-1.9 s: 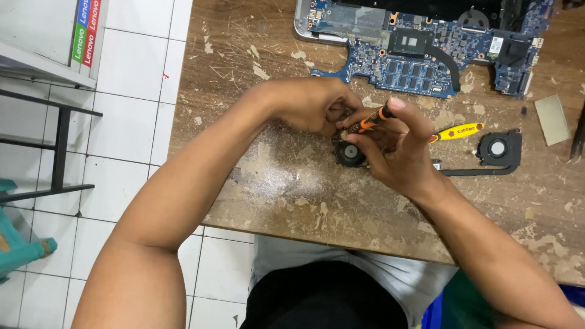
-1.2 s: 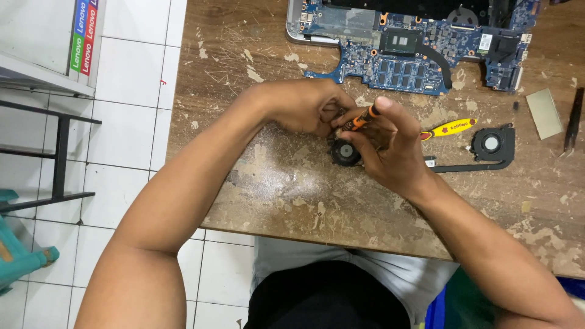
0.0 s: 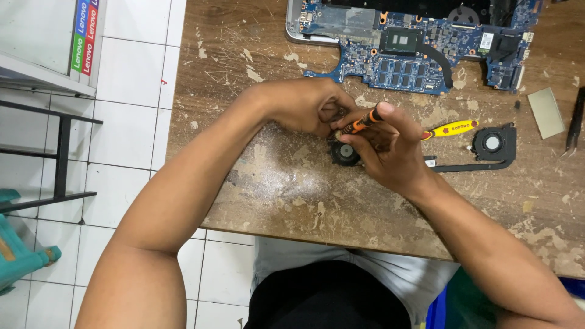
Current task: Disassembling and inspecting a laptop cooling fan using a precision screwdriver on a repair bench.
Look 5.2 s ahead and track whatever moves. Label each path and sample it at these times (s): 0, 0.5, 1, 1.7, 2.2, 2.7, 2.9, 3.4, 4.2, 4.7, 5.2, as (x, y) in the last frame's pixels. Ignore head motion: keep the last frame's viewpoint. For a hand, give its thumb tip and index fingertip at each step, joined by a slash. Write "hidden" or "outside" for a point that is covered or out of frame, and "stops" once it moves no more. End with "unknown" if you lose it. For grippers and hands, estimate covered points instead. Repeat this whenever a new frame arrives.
orange and black precision screwdriver: (361, 123) (358, 126) (362, 125) (362, 125) (356, 132) (344, 135) (345, 132) (341, 130) (345, 128) (369, 116) (360, 122)
right hand: (346, 138)/(383, 100) (348, 140)/(383, 109) (346, 138)/(383, 104) (344, 140)/(383, 106) (339, 142)/(370, 121) (332, 145)/(343, 131) (334, 143)/(347, 125) (328, 141)/(332, 119) (335, 142)/(348, 114) (357, 134)/(395, 94) (347, 138)/(375, 106)

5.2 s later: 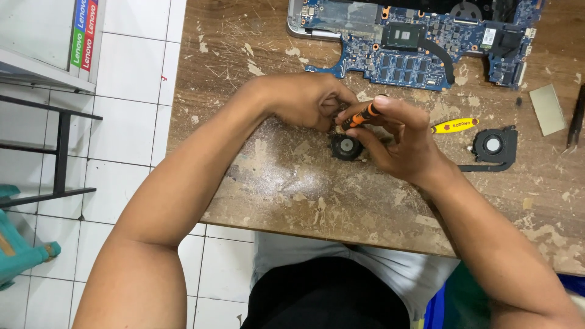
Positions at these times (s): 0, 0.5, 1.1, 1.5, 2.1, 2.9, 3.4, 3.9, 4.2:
orange and black precision screwdriver: (362, 116) (361, 118) (356, 123) (346, 129) (345, 129) (364, 118) (357, 128) (346, 133) (338, 133)
left hand: (319, 128)/(357, 116) (318, 126)/(357, 122) (318, 125)/(359, 115) (318, 123)/(359, 111) (319, 126)/(356, 114) (324, 133)/(358, 120) (322, 130)/(357, 123) (317, 127)/(358, 122) (322, 126)/(348, 127)
right hand: (349, 132)/(378, 99) (349, 134)/(377, 103) (350, 135)/(369, 111) (342, 137)/(351, 123) (337, 137)/(347, 118) (352, 135)/(386, 98) (351, 142)/(374, 121) (342, 142)/(356, 128) (338, 145)/(347, 129)

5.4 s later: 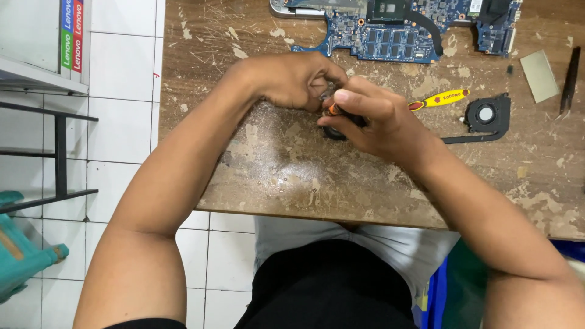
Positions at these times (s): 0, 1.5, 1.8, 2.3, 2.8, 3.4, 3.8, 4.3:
orange and black precision screwdriver: (335, 108) (330, 107) (344, 96) (336, 98) (385, 74) (371, 80) (370, 83) (369, 85)
left hand: (310, 110)/(345, 99) (311, 112)/(345, 98) (314, 111)/(333, 108) (314, 111)/(335, 107) (321, 114)/(346, 93) (322, 113)/(348, 96) (315, 115)/(347, 93) (315, 114)/(348, 94)
right hand: (324, 122)/(343, 99) (324, 119)/(337, 97) (331, 117)/(356, 83) (321, 119)/(341, 85) (356, 98)/(415, 50) (346, 104)/(391, 58) (345, 109)/(389, 62) (343, 112)/(390, 62)

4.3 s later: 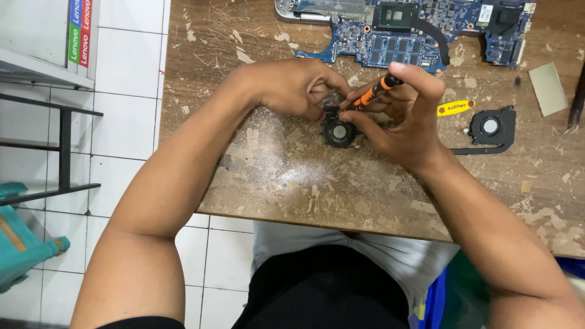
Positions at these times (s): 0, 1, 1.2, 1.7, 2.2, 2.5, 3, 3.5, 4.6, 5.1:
orange and black precision screwdriver: (371, 94) (366, 95) (362, 97) (358, 99) (374, 94) (359, 102) (359, 101) (349, 109) (350, 110) (342, 112)
left hand: (317, 119)/(351, 100) (318, 117)/(351, 105) (316, 120)/(342, 114) (315, 117)/(338, 116) (320, 121)/(347, 111) (319, 120)/(348, 110) (310, 117)/(347, 100) (307, 116)/(347, 104) stops
right hand: (345, 120)/(393, 72) (341, 117)/(387, 69) (339, 120)/(381, 73) (336, 120)/(375, 77) (347, 115)/(398, 72) (338, 123)/(379, 80) (340, 118)/(381, 69) (335, 120)/(363, 84) (337, 122)/(371, 80) (331, 125)/(342, 90)

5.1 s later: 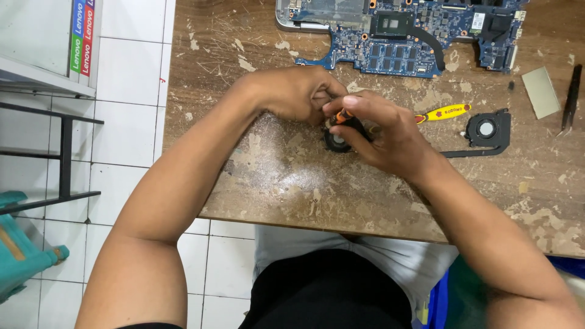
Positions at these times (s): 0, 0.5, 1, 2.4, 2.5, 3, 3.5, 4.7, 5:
orange and black precision screwdriver: (343, 115) (337, 118) (345, 114) (325, 122) (325, 122) (329, 123) (331, 122) (329, 124) (335, 121)
left hand: (308, 118)/(344, 109) (310, 122)/(350, 109) (310, 126)/(335, 122) (299, 126)/(321, 127) (302, 127)/(320, 127) (302, 127)/(322, 126) (299, 129)/(321, 126) (297, 133)/(328, 132) (293, 129)/(327, 126)
right hand: (332, 129)/(343, 94) (331, 132)/(334, 104) (341, 125)/(349, 94) (332, 136)/(317, 116) (329, 134)/(316, 113) (326, 138)/(320, 112) (328, 132)/(324, 108) (331, 136)/(325, 116) (330, 136)/(334, 111)

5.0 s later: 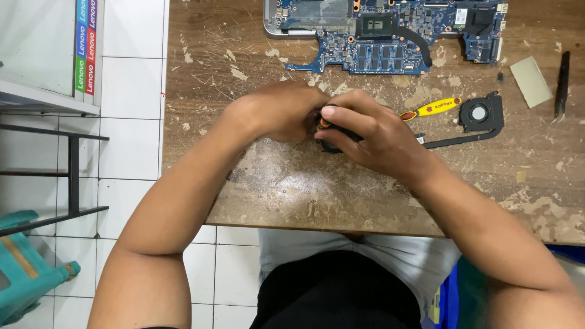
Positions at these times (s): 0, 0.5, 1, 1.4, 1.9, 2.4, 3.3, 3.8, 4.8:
orange and black precision screwdriver: (324, 122) (327, 118) (339, 111) (389, 72) (420, 52) (417, 54) (407, 58) (394, 78) (393, 89)
black cooling fan with curved heat pipe: (332, 144) (333, 142) (335, 139) (337, 137) (340, 137) (338, 137) (338, 137) (338, 137) (338, 129)
left hand: (287, 132)/(321, 127) (289, 133)/(317, 124) (288, 131)/(319, 125) (308, 130)/(330, 126) (352, 119)/(351, 121) (327, 106)/(325, 109) (266, 93)/(264, 107) (302, 60)/(282, 84) (332, 154)/(347, 116)
right hand: (322, 136)/(322, 112) (325, 136)/(326, 108) (332, 127)/(347, 88) (371, 90)/(426, 38) (397, 69)/(468, 14) (394, 70)/(462, 19) (390, 68)/(444, 31) (379, 88)/(425, 29) (377, 99)/(390, 85)

